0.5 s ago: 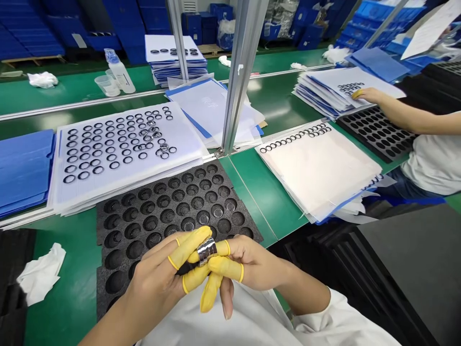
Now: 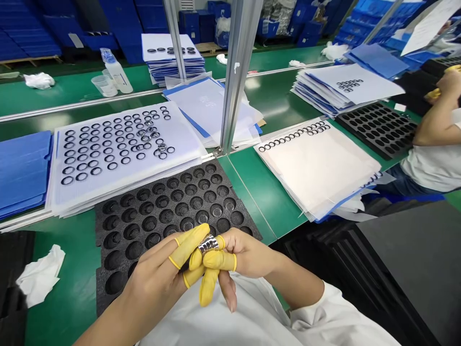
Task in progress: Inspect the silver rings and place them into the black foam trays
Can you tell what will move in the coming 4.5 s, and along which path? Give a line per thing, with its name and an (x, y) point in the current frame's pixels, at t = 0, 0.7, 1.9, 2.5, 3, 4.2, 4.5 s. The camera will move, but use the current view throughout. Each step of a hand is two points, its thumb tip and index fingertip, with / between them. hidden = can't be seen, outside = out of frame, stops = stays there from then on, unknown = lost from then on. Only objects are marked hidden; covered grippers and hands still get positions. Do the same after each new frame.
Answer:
stack of silver rings: (209, 245) (208, 242) (202, 237) (208, 258) (214, 263) (204, 255) (197, 228)
left hand: (203, 258)/(211, 230) (198, 260)/(205, 219) (199, 248)/(199, 217) (197, 287)/(204, 245) (187, 265)/(193, 247) (193, 276)/(180, 244) (189, 264)/(177, 219)
right hand: (204, 256)/(187, 275) (206, 263)/(193, 281) (204, 253)/(178, 269) (233, 273)/(218, 282) (243, 252)/(230, 265) (218, 255)/(213, 265) (199, 240)/(193, 256)

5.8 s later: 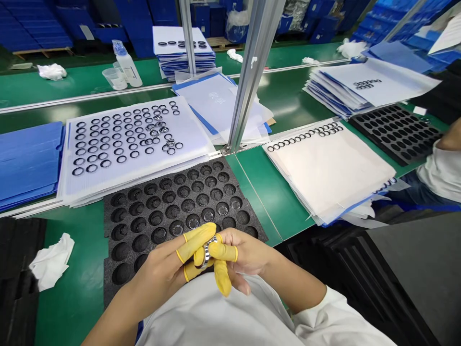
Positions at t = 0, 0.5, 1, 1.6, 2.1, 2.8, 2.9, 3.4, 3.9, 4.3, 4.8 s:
stack of silver rings: (208, 249) (209, 241) (207, 239) (207, 245) (211, 235) (208, 240) (208, 239) (212, 235) (213, 250) (211, 248) (213, 236)
left hand: (204, 259)/(216, 229) (200, 258)/(211, 223) (200, 262)/(210, 222) (205, 257)/(207, 225) (210, 255)/(206, 214) (200, 255)/(196, 222) (201, 254)/(196, 221) (199, 249)/(198, 218) (165, 274)/(164, 250) (177, 281)/(179, 255) (191, 254)/(193, 237)
right hand: (210, 244)/(202, 271) (206, 247)/(191, 265) (203, 256)/(188, 268) (205, 256)/(208, 276) (208, 254)/(188, 266) (211, 250)/(190, 254) (212, 249)/(193, 256) (212, 251)/(197, 261) (216, 264)/(208, 278) (213, 262)/(209, 275) (214, 249)/(216, 269)

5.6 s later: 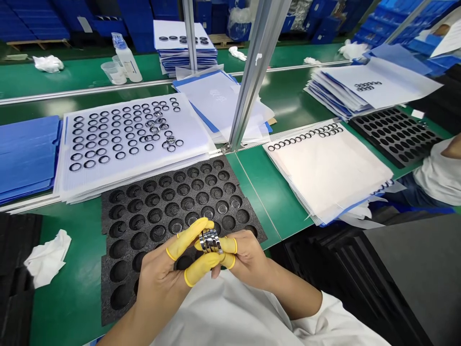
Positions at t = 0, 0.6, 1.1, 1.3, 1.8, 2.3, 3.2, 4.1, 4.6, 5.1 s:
stack of silver rings: (210, 240) (209, 237) (216, 229) (217, 232) (212, 231) (213, 229) (275, 167) hidden hidden (255, 173)
left hand: (203, 253)/(198, 220) (211, 252)/(205, 220) (206, 250)/(201, 226) (210, 258)/(201, 235) (208, 259)/(202, 240) (209, 261)/(200, 241) unknown
right hand: (215, 260)/(201, 271) (212, 254)/(202, 272) (226, 234)/(209, 237) (228, 228)/(214, 237) (221, 221)/(210, 230) (219, 219)/(210, 225) (272, 173)/(271, 170) (278, 168)/(280, 165) (278, 166)/(279, 163) (249, 173)/(240, 178)

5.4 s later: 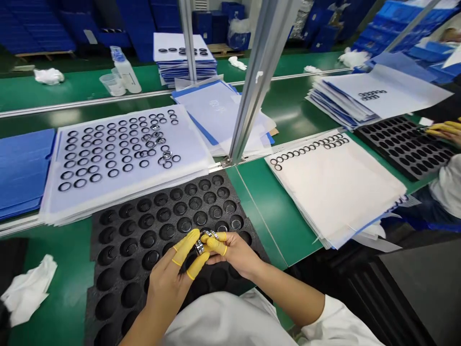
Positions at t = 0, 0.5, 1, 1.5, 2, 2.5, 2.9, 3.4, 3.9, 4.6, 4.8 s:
stack of silver rings: (205, 240) (190, 255) (188, 264) (196, 269) (193, 274) (200, 274) (207, 275) (206, 275) (207, 272) (207, 281) (205, 289)
left hand: (198, 251)/(202, 232) (187, 265)/(187, 241) (182, 272)/(186, 246) (187, 301)/(187, 251) (190, 286)/(190, 251) (195, 289)/(188, 251) (204, 290)/(197, 247) (198, 291)/(196, 241) (204, 292)/(196, 252) (203, 297)/(201, 257) (197, 313)/(196, 267)
right hand: (205, 241)/(198, 246) (193, 261)/(183, 267) (182, 281)/(174, 278) (183, 298)/(172, 293) (183, 311)/(177, 298) (196, 300)/(186, 289) (209, 304)/(193, 296) (209, 312)/(197, 305) (203, 293)/(194, 284) (199, 322)/(188, 326) (201, 328)/(189, 328)

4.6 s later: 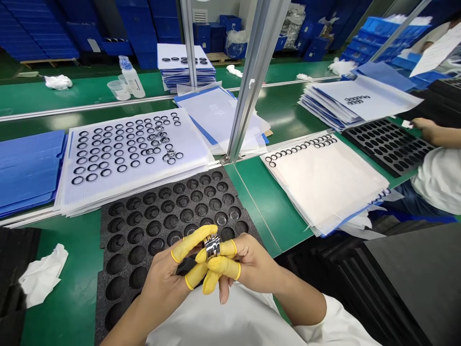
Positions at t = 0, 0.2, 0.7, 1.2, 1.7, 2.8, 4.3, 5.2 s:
stack of silver rings: (212, 246) (211, 250) (205, 253) (207, 250) (207, 246) (205, 256) (203, 242) (217, 238)
silver ring: hidden hidden hidden hidden hidden hidden (182, 247) (141, 263)
left hand: (208, 263)/(207, 229) (204, 270)/(204, 232) (212, 270)/(207, 232) (206, 263)/(204, 239) (208, 256)/(206, 230) (209, 266)/(203, 239) (176, 257)/(181, 249) (146, 271)/(142, 265)
right hand: (208, 264)/(198, 278) (210, 269)/(198, 280) (212, 270)/(189, 263) (216, 256)/(195, 254) (213, 258)/(201, 251) (204, 270)/(192, 260) (208, 245)/(211, 259) (215, 242)/(214, 238)

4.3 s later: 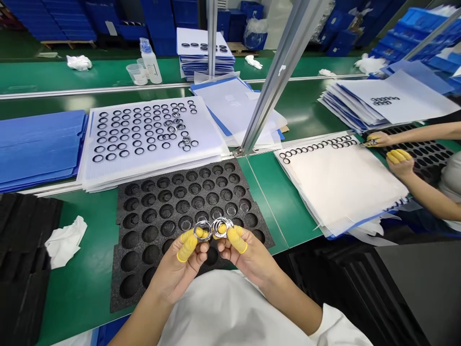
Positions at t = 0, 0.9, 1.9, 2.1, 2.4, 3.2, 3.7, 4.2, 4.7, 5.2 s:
stack of silver rings: (222, 228) (228, 228) (209, 237) (205, 239) (205, 237) (203, 232) (202, 239) (212, 231) (210, 233) (207, 235)
silver ring: (202, 230) (155, 243) (148, 233) stops
silver ring: hidden hidden hidden (194, 243) (193, 242) (131, 240) stops
silver ring: hidden hidden hidden hidden hidden hidden hidden (196, 233) (181, 229) (188, 240)
left hand: (196, 238)/(198, 232) (159, 251)/(156, 245) (189, 248)/(193, 241) (189, 245)/(195, 245) (187, 241)/(194, 249) (133, 245)/(129, 254) (191, 245)/(193, 238) (186, 239)/(191, 241) (176, 240)/(178, 235) (178, 251)/(189, 250)
right hand: (228, 230)/(227, 245) (226, 232)/(225, 228) (206, 241)/(204, 252) (200, 245)/(204, 257) (199, 241)/(205, 256) (199, 237)/(197, 238) (202, 247)/(199, 250) (217, 227)/(208, 231) (218, 232)/(212, 240) (209, 239)/(205, 238)

